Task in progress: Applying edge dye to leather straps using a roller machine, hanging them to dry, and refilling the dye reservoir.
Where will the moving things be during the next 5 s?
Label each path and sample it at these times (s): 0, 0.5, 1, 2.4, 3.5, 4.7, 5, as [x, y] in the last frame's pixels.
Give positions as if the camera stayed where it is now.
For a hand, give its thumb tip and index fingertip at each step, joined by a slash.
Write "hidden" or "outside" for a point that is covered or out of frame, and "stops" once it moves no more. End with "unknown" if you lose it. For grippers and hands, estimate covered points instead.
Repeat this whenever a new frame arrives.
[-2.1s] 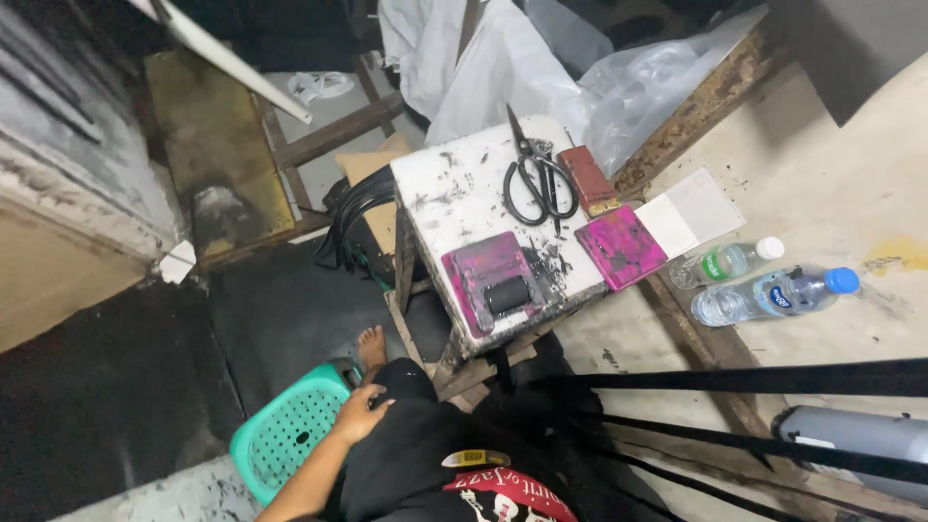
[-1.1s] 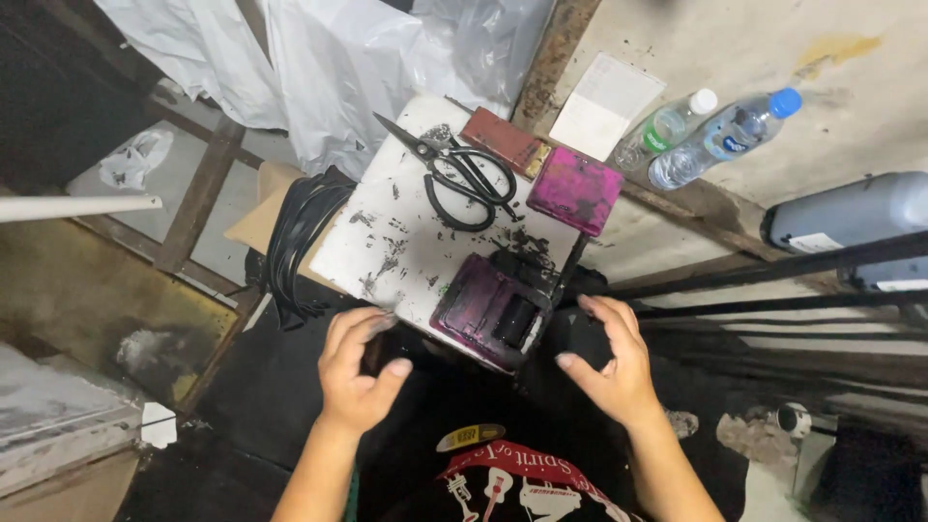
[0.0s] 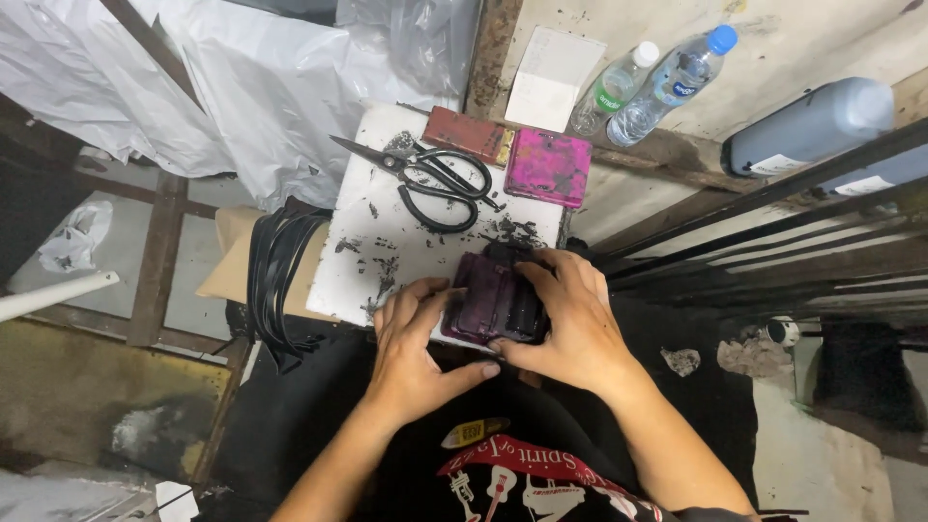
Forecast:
left hand: [495, 376]/[463, 293] [471, 364]/[478, 296] [438, 341]/[471, 300] [420, 334]/[433, 280] [427, 304]/[439, 260] [386, 290]/[408, 275] [398, 292]/[399, 260]
right hand: [498, 350]/[519, 271] [500, 353]/[513, 272] [494, 352]/[504, 271] [526, 371]/[555, 276] [514, 366]/[540, 272] [520, 380]/[550, 279] [619, 347]/[628, 311]

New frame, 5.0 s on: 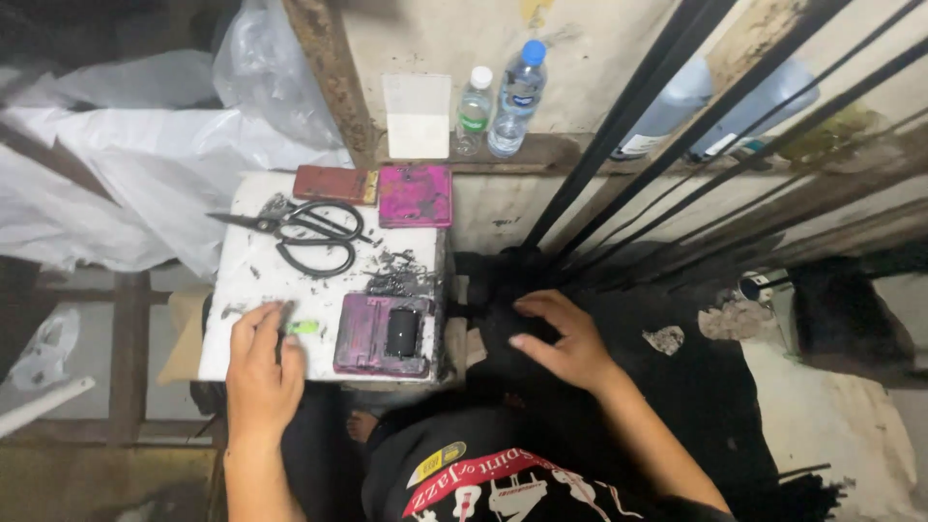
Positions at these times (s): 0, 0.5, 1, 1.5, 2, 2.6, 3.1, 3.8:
purple dye-stained roller machine lid: [371, 332] [375, 332] [377, 328] [377, 323] [378, 321] [375, 330] [370, 329] [266, 312]
purple dye reservoir with black roller: [389, 336] [394, 336] [393, 331] [392, 330] [392, 329] [388, 341] [383, 339] [371, 347]
left hand: [285, 339]/[281, 309] [360, 383]/[342, 306] [362, 382]/[370, 297] [358, 381]/[363, 300] [357, 379]/[363, 299] [351, 376]/[343, 303] [333, 374]/[322, 323] [240, 367]/[261, 299]
right hand: [511, 342]/[512, 307] [452, 387]/[452, 302] [415, 386]/[411, 294] [410, 377]/[410, 296] [409, 376]/[411, 296] [415, 388]/[414, 288] [422, 376]/[421, 295] [435, 284]/[430, 269]

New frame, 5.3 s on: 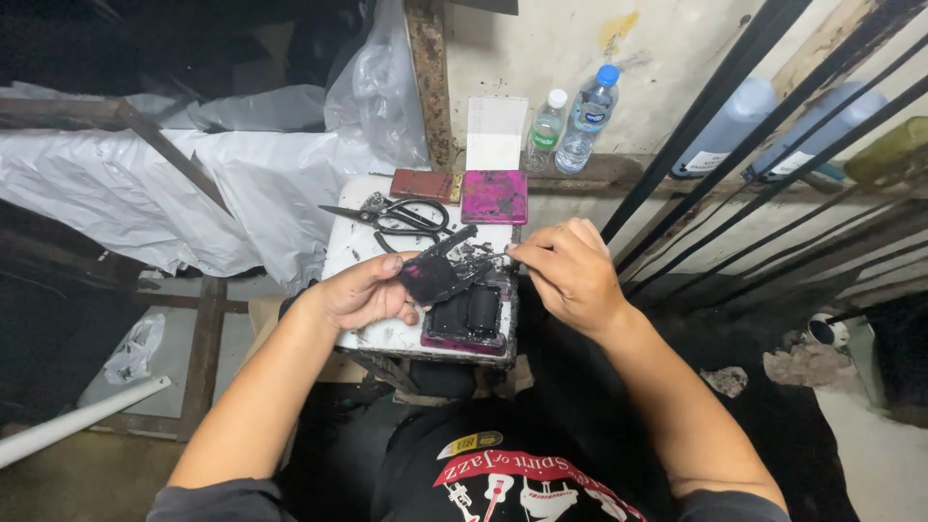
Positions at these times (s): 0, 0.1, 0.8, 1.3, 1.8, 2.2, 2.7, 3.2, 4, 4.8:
purple dye-stained roller machine lid: [435, 273] [444, 273] [449, 283] [447, 285] [444, 283] [446, 285] [454, 291] [447, 284] [389, 284] [471, 202]
left hand: [398, 264]/[441, 266] [408, 266]/[451, 268] [410, 274]/[455, 279] [405, 276]/[449, 279] [407, 276]/[450, 276] [408, 283]/[439, 287] [424, 299]/[441, 291] [411, 290]/[436, 285] [368, 313]/[382, 266] [455, 244]/[445, 173]
right hand: [524, 254]/[512, 259] [525, 254]/[511, 256] [529, 254]/[514, 256] [511, 257]/[498, 261] [502, 267]/[489, 270] [496, 276]/[488, 278] [500, 278]/[497, 285] [503, 290]/[499, 296] [496, 330]/[491, 331] [475, 352]/[474, 350]

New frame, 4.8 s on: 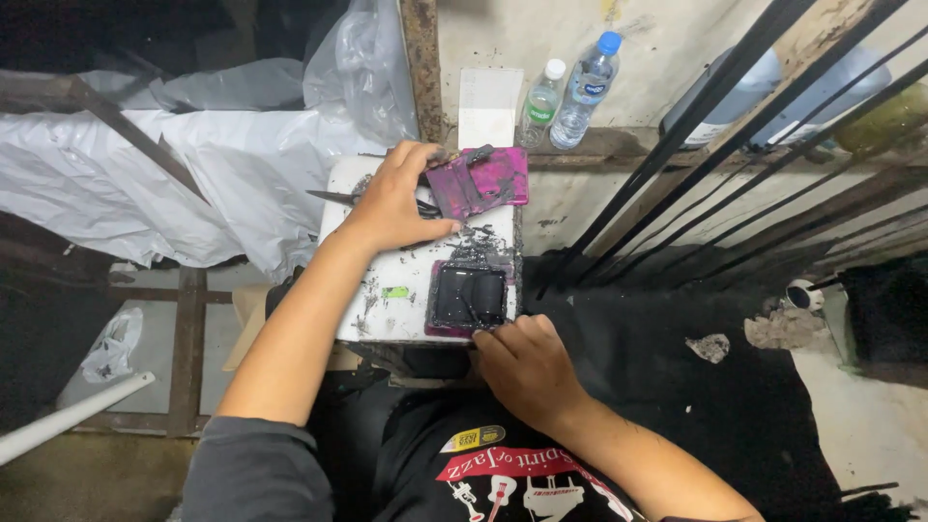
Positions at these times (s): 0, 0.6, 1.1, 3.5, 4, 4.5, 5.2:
purple dye-stained roller machine lid: [468, 186] [489, 170] [495, 173] [489, 167] stops
large blue-grey dye bottle: [719, 100] [719, 100] [719, 100] [755, 155] [752, 199] [799, 255] [829, 286]
left hand: [453, 230]/[441, 155] [470, 205]/[469, 138] [470, 214]/[463, 184] unknown
right hand: [481, 343]/[480, 340] [463, 355]/[478, 343] [684, 264]/[687, 262] [727, 171]/[807, 152] [720, 213]/[805, 191] [788, 269]/[879, 268] [873, 340]/[926, 298]

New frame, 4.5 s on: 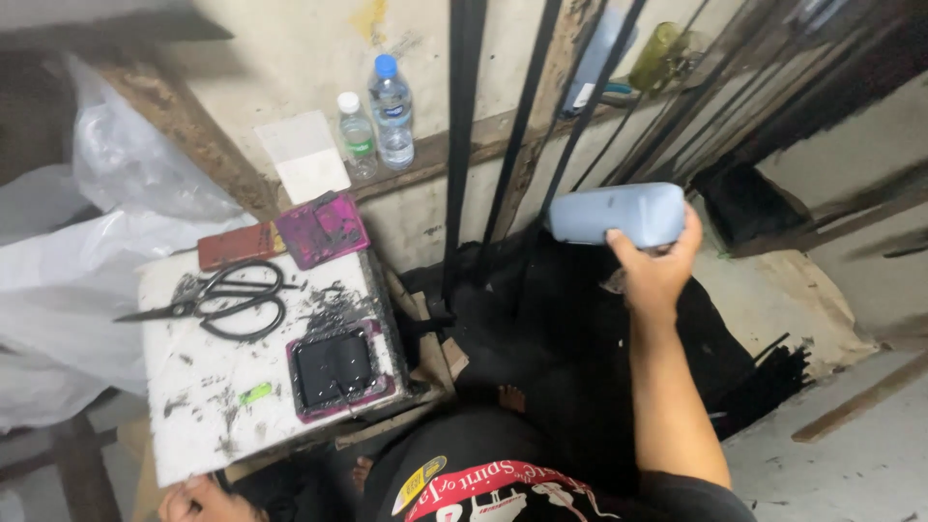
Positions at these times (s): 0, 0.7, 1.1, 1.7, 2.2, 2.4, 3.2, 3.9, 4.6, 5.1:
large blue-grey dye bottle: [616, 216] [629, 255] [497, 281] [374, 308] [311, 343] [274, 352] [274, 344] [339, 299] [344, 300] [345, 305]
left hand: [192, 477]/[205, 484] [228, 471]/[192, 478] [310, 424]/[283, 409] [327, 408]/[251, 351] [321, 403]/[239, 316] [369, 401]/[252, 280] [302, 370]/[194, 281] [306, 376]/[260, 330] [300, 372]/[263, 325] [284, 368]/[296, 358]
right hand: [615, 229]/[680, 204] [684, 281]/[711, 228] [578, 278]/[579, 215] [469, 250]/[462, 220] [411, 281]/[419, 200] [350, 317]/[364, 198] [349, 285]/[338, 176] [420, 227]/[426, 193] [428, 243]/[432, 214] [426, 261]/[429, 188]

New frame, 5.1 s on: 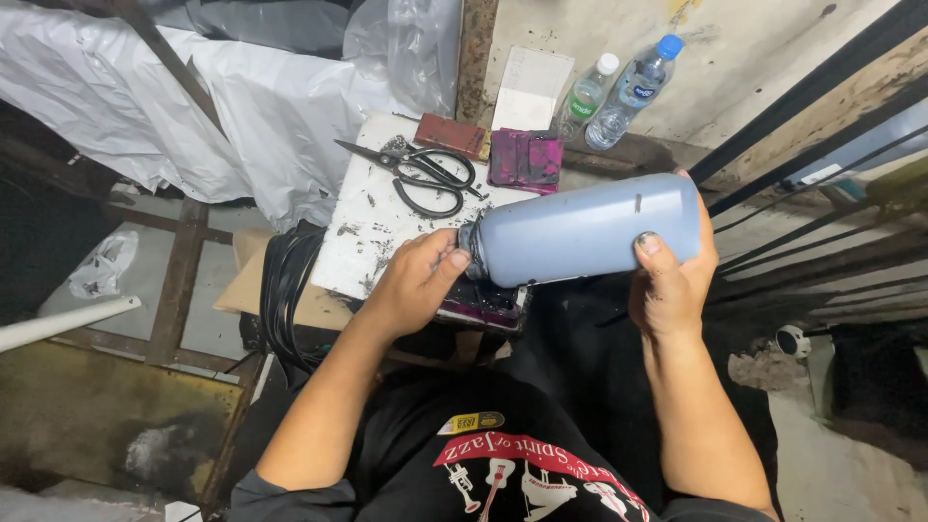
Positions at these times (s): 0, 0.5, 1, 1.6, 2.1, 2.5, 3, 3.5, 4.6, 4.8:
left hand: [462, 256]/[464, 255] [458, 257]/[462, 236] [469, 285]/[457, 226] [467, 259]/[463, 238] [471, 274]/[461, 228] [465, 271]/[457, 231] [461, 273]/[454, 231] [457, 256]/[455, 249] [461, 266]/[460, 254] [455, 259]/[457, 255]
right hand: [647, 237]/[684, 176] [634, 238]/[680, 170] [634, 229]/[673, 171] [640, 234]/[661, 198] [636, 234]/[654, 204] [632, 232]/[651, 201] [633, 234]/[655, 203] [630, 240]/[661, 191] [636, 242]/[669, 186] [634, 243]/[665, 184]

